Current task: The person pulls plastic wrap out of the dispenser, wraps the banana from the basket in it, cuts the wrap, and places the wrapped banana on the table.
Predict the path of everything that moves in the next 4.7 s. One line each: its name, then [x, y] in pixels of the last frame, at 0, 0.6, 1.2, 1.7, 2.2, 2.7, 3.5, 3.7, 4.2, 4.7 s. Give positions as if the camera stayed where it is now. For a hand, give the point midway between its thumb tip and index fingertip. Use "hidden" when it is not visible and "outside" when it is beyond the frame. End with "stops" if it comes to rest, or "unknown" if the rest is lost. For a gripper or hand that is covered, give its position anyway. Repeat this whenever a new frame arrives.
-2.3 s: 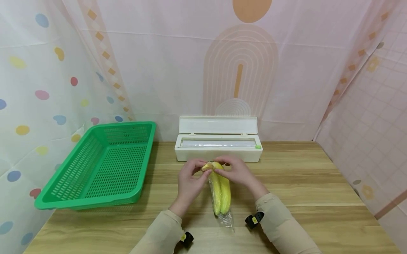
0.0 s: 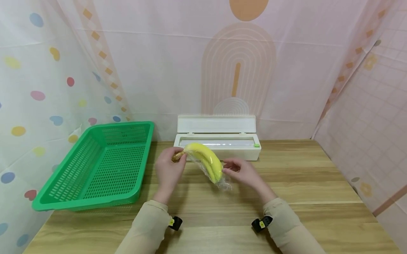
yellow bananas in plastic wrap: [207, 157] [208, 156] [213, 154] [214, 163] [218, 165] [219, 167] [213, 165] stops
left hand: [176, 152] [178, 153] [186, 158] [199, 164] [208, 165] [208, 163] [202, 162] stops

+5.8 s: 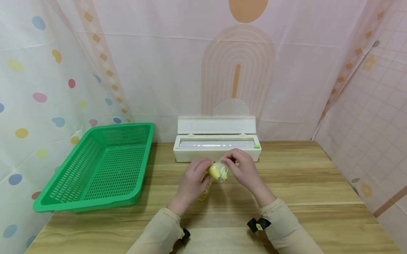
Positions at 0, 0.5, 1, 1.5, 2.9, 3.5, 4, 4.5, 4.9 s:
yellow bananas in plastic wrap: [215, 171] [216, 175] [216, 178] [216, 178] [214, 173] [213, 172] [209, 169] [207, 164] [206, 158]
left hand: [202, 167] [202, 169] [203, 172] [202, 172] [199, 168] [198, 169] [194, 167] [188, 164] [185, 161]
right hand: [213, 160] [210, 167] [209, 169] [207, 169] [210, 164] [207, 163] [210, 163] [214, 164] [212, 167]

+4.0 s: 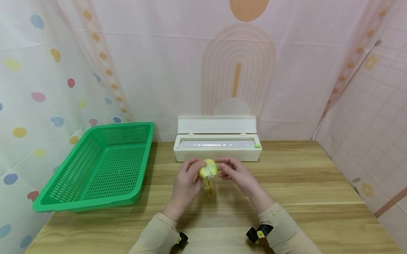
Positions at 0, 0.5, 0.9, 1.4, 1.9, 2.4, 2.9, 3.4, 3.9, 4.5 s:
yellow bananas in plastic wrap: [209, 169] [207, 164] [206, 158] [206, 155] [210, 154] [214, 156] [215, 156] [215, 157] [217, 163] hidden
left hand: [194, 167] [188, 164] [186, 161] [186, 161] [190, 165] [191, 169] [191, 167] [192, 168] [192, 173] unknown
right hand: [210, 162] [215, 164] [213, 167] [211, 169] [219, 165] [223, 163] [225, 163] [227, 165] [227, 170] unknown

